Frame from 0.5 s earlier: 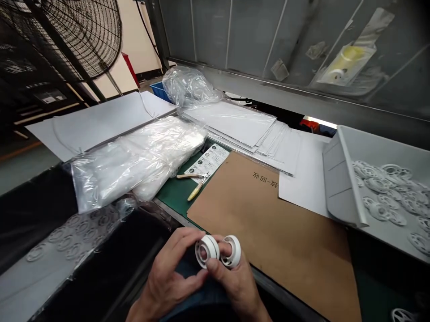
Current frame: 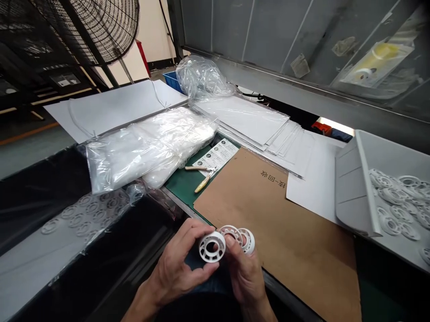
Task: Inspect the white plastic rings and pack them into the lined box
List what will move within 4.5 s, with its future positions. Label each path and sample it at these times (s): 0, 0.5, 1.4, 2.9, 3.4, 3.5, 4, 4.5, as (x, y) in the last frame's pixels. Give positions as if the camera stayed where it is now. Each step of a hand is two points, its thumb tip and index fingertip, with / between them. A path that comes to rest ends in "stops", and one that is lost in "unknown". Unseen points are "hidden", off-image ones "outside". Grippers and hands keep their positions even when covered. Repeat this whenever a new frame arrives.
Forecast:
white plastic ring: (212, 247) (209, 259) (199, 242) (22, 251) (50, 249) (51, 247) hidden hidden
white plastic ring: (230, 238) (222, 243) (213, 249) hidden hidden hidden (201, 253) (223, 251)
white plastic ring: (245, 241) (233, 243) (227, 249) hidden hidden hidden (221, 253) (252, 263)
left hand: (211, 255)/(214, 233) (207, 273)/(214, 242) (203, 259)/(201, 235) (39, 250)/(20, 252) (58, 252)/(50, 254) (59, 252)/(51, 254) (91, 248)/(88, 235) (223, 267)/(220, 237)
right hand: (228, 237)/(224, 235) (219, 247)/(216, 240) (213, 245)/(208, 251) unknown

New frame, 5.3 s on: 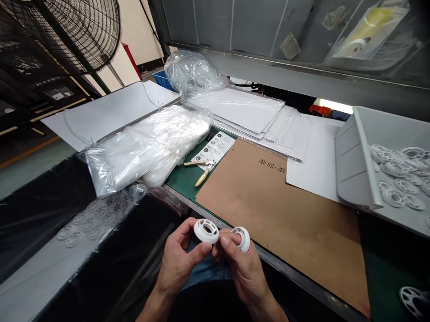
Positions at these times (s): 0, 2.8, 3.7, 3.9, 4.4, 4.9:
white plastic ring: (241, 239) hidden (207, 251) (211, 241) (216, 246) (210, 239)
left hand: (212, 244)/(208, 232) (67, 250)/(59, 256) (204, 260)/(212, 235) (206, 247)/(209, 230) (208, 255)/(215, 230) (206, 251)/(209, 233)

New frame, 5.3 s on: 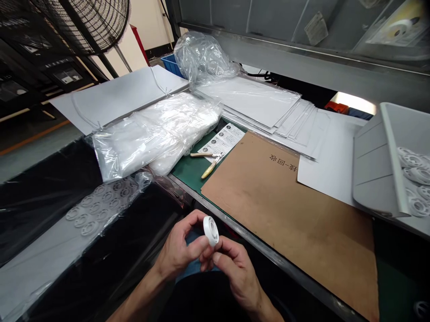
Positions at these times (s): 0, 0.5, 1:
white plastic ring: (211, 231) (209, 233) (209, 241)
left hand: (210, 236)/(210, 230) (210, 237)/(209, 233) (210, 257)/(209, 234)

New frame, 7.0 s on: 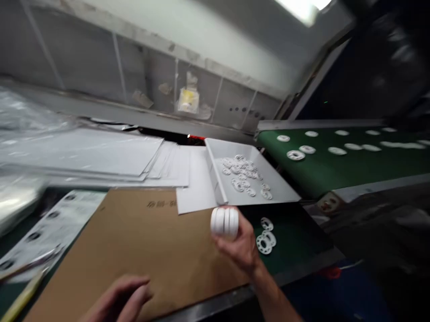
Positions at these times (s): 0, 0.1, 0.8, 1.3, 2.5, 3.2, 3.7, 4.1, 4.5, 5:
white plastic ring: (214, 221) (175, 278) outside outside outside outside outside outside outside outside
white plastic ring: (220, 221) (184, 277) outside outside outside outside outside outside outside outside
stack of white plastic rings: (230, 222) (199, 275) (166, 319) outside outside (189, 320) (180, 319) outside outside outside
right hand: (215, 231)/(221, 213) (176, 300)/(184, 260) outside/(139, 315) outside/(140, 306) outside/(152, 304) outside/(161, 312) outside/(150, 321) outside outside outside

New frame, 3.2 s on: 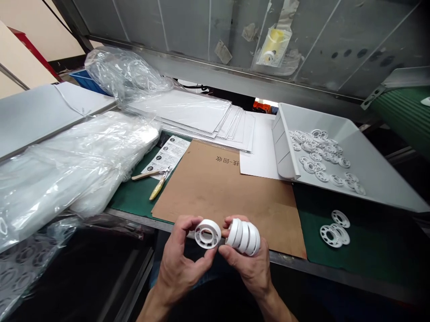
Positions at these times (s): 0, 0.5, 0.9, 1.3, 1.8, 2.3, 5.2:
white plastic ring: (208, 234) (212, 244) (214, 255) (218, 261) (213, 254) (199, 236) hidden
white plastic ring: (234, 233) (231, 233) (224, 237) (229, 240) (220, 237) (215, 241) (154, 266)
stack of white plastic rings: (249, 239) (245, 235) (234, 236) (241, 236) (228, 235) (227, 241) (167, 257)
left hand: (209, 244)/(202, 222) (208, 251)/(212, 232) (212, 267)/(218, 237) (210, 264)/(217, 242) (212, 271)/(214, 236) (202, 245)/(199, 235) outside
right hand: (220, 248)/(227, 224) (220, 250)/(222, 225) (223, 253)/(216, 240) (225, 263)/(216, 235) (220, 250)/(211, 242) (210, 255)/(208, 245) (146, 288)/(154, 262)

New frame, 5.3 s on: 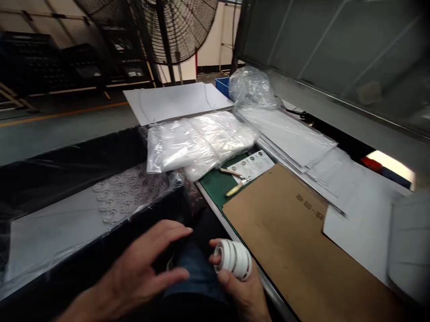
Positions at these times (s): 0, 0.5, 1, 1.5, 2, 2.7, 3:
white plastic ring: (224, 256) (244, 264) (250, 265) (241, 254) (238, 261) (236, 266) (236, 266)
stack of white plastic rings: (241, 261) (273, 269) (268, 266) (261, 269) (261, 269) (273, 280) (273, 281)
left hand: (177, 264)/(185, 233) (238, 271)/(246, 252) (240, 280)/(252, 249) (247, 267)/(239, 249) (233, 276)/(238, 245) (230, 282)/(239, 248) (230, 282)/(240, 249)
right hand: (219, 276)/(216, 247) (254, 270)/(251, 251) (254, 265)/(246, 258) (248, 273)/(240, 258) (248, 272)/(238, 265) (258, 291)/(250, 276) (255, 296)/(248, 279)

